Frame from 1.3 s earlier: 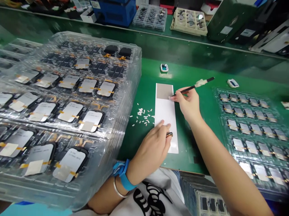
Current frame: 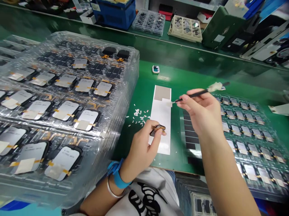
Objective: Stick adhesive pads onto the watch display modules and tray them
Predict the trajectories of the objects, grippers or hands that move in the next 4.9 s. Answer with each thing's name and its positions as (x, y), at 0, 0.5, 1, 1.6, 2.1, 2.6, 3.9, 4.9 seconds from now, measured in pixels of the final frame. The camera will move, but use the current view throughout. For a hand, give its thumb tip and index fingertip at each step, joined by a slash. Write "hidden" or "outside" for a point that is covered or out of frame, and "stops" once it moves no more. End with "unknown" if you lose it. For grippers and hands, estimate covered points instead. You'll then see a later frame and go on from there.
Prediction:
black tweezers with tape wrap: (201, 92) (198, 136) (197, 135) (198, 138) (239, 128) (238, 146) (279, 183) (240, 174)
watch display module with orange flex cable: (158, 130) (158, 131) (158, 130) (156, 130) (161, 131) (180, 147) (187, 145) (181, 140)
small gray adhesive pad: (168, 104) (160, 133) (160, 132) (160, 133) hidden hidden hidden hidden
black adhesive strip: hidden hidden hidden hidden (191, 146) (191, 146) (201, 148) (183, 142)
left hand: (161, 130)/(161, 130) (157, 126)/(159, 127) (157, 127)/(159, 128) (160, 125)/(154, 128) (163, 130)/(161, 132) (187, 149)/(186, 151) (192, 148)/(197, 143) (184, 144)/(191, 126)
right hand: (181, 98)/(187, 96) (177, 129)/(186, 132) (177, 129)/(186, 132) (176, 131)/(185, 134) (209, 120)/(216, 121) (213, 141)/(219, 141) (228, 158)/(245, 165) (199, 151)/(218, 157)

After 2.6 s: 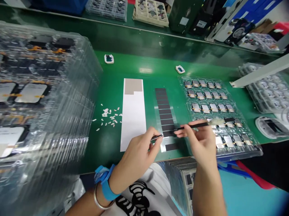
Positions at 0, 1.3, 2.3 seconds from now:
black tweezers with tape wrap: (203, 124) (230, 150) (199, 153)
watch display module with orange flex cable: (156, 138) (162, 135) (152, 132)
black adhesive strip: (169, 134) (171, 134) (155, 133)
left hand: (161, 138)/(161, 140) (165, 136)/(170, 130) (154, 135)/(159, 115)
right hand: (183, 124)/(189, 123) (193, 138)/(205, 141) (167, 139)/(180, 141)

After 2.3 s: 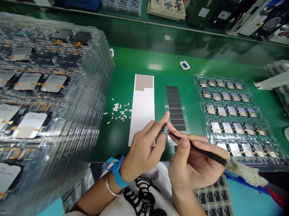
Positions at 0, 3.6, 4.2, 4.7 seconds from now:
black tweezers with tape wrap: (216, 158) (163, 127) (147, 133) (146, 107)
watch display module with orange flex cable: (162, 130) outside stops
watch display module with orange flex cable: (62, 35) (136, 121) (134, 123) (140, 128)
left hand: (164, 134)/(170, 113) (143, 122)/(143, 120) (141, 119)/(143, 121) (148, 127)/(150, 131)
right hand: (178, 139)/(194, 142) (151, 123)/(152, 116) (147, 119)/(141, 116) (138, 108)/(138, 111)

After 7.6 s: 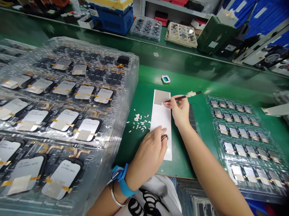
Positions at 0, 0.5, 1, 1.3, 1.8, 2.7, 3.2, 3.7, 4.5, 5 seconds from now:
black tweezers with tape wrap: (182, 97) (179, 96) (201, 99) (201, 140) (199, 142) (198, 141) (235, 155) (234, 156) (278, 179) (258, 179)
watch display module with orange flex cable: (164, 137) (164, 137) (158, 133) (156, 135) (158, 136) (157, 136) (183, 155) (194, 157) (181, 151) (175, 149)
small gray adhesive pad: (159, 103) (158, 103) (164, 107) (159, 134) (159, 138) (159, 138) hidden hidden hidden hidden
black adhesive strip: hidden hidden hidden hidden hidden hidden (197, 151) (201, 152) (212, 155) (196, 153)
left hand: (166, 139)/(168, 135) (166, 139)/(168, 136) (159, 131)/(159, 132) (155, 130)/(156, 130) (158, 131)/(159, 131) (160, 133)/(156, 134) (184, 156)/(185, 157) (196, 158)/(195, 158) (188, 153)/(194, 151) (182, 149)/(189, 141)
right hand: (169, 96)/(173, 98) (168, 96)/(171, 98) (181, 101)/(184, 101) (183, 133)/(189, 135) (181, 135)/(188, 137) (180, 136)/(187, 138) (212, 148)/(218, 149) (214, 151)/(217, 152) (236, 161)/(247, 167) (215, 160)/(232, 166)

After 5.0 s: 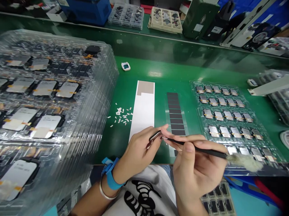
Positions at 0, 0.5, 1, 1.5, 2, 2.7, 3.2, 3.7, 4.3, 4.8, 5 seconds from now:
black tweezers with tape wrap: (219, 154) (204, 154) (202, 153) (202, 153) (199, 155) (200, 153) (210, 133) (207, 134) (203, 134) (205, 134) (195, 136)
watch display module with orange flex cable: (154, 137) (156, 132) (155, 132) (156, 131) (155, 131) (155, 133) outside (50, 53) (56, 58) (60, 61) (61, 63)
watch display module with orange flex cable: (92, 50) (92, 50) (92, 50) (92, 50) (92, 50) (92, 50) (92, 50) (92, 50) (93, 49) (73, 23) (95, 63)
black adhesive strip: (159, 137) (156, 133) (156, 132) (156, 131) (154, 132) (154, 134) hidden hidden hidden hidden hidden
left hand: (160, 136)/(169, 127) (159, 137)/(164, 116) (157, 134)/(163, 116) (157, 134)/(162, 114) (155, 134)/(162, 116) (154, 134)/(163, 117) (120, 203)/(134, 180) (61, 56)/(59, 57) (96, 49)/(87, 48) (75, 44)/(89, 29) (86, 128)/(99, 124)
right hand: (185, 142)/(197, 145) (174, 141)/(185, 144) (174, 139)/(183, 142) (173, 139)/(184, 143) (170, 139)/(180, 143) (173, 140)/(183, 144) (189, 127)/(201, 131) unknown

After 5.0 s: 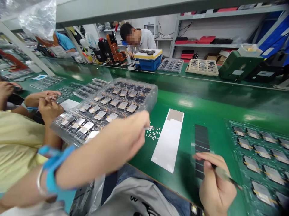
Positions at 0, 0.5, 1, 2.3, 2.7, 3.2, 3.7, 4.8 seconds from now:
black tweezers with tape wrap: (219, 172) (171, 169) (174, 144) (180, 138) (180, 142) (182, 129) (189, 115) (198, 155)
watch display module with orange flex cable: (152, 99) (162, 150) (160, 145) (159, 144) (160, 144) (160, 145) (167, 149) (163, 143)
small gray adhesive pad: hidden hidden hidden (168, 119) (168, 119) (168, 119) (168, 119) (166, 147)
left hand: (144, 130)/(149, 130) (168, 151)/(170, 152) (165, 146)/(166, 148) (161, 144)/(161, 143) (161, 143)/(162, 144) (162, 142)/(161, 144) (168, 150)/(170, 152) (162, 138)/(164, 140)
right hand: (204, 162)/(198, 159) (174, 153)/(171, 150) (171, 138)/(167, 139) (163, 141)/(164, 146) (164, 142)/(164, 147) (174, 131)/(171, 139) (177, 112)/(181, 115) (184, 147)/(189, 151)

